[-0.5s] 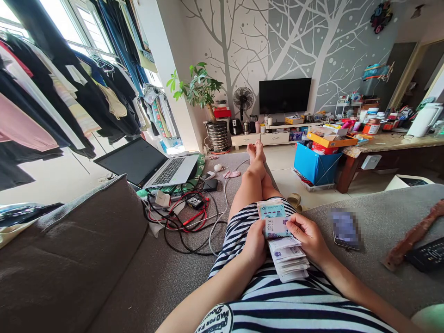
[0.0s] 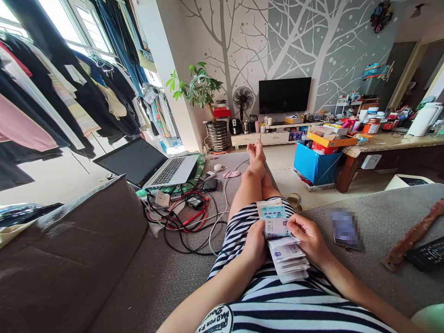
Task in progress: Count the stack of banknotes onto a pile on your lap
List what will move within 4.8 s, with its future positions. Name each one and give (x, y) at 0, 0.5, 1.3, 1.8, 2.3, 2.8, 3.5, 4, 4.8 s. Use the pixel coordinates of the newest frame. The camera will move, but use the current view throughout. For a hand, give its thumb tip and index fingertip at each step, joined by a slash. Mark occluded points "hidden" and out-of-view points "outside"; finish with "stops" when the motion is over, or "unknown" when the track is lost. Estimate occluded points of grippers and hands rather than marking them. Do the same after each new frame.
purple 5-yuan banknote: (277, 228) (277, 229) (283, 247) (283, 247) (283, 247) (283, 247) hidden hidden hidden
blue 10-yuan banknote: (273, 213) (273, 215) (275, 219) (280, 223) (279, 226) (278, 229) (283, 245) stops
tan 20-yuan banknote: hidden hidden hidden (273, 207) (272, 209) (273, 210) (274, 219) (279, 223) (278, 226)
right hand: (285, 222)/(289, 235) (286, 222)/(289, 236) (290, 221)/(291, 239) (283, 219)/(295, 232) (286, 221)/(295, 234) (286, 220)/(291, 232) (295, 219)/(291, 238) (285, 216)/(291, 225) (289, 218)/(291, 231)

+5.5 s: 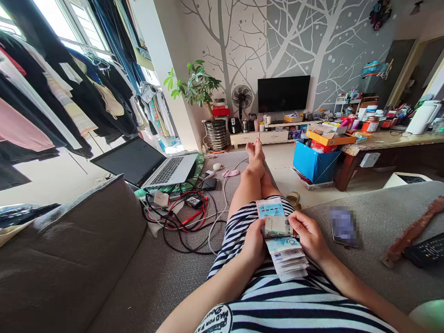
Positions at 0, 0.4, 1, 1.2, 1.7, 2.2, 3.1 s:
tan 20-yuan banknote: (277, 228) (280, 234) (283, 248) stops
blue 10-yuan banknote: (271, 214) (272, 216) (275, 220) (276, 221) (278, 224) (278, 225) (281, 236)

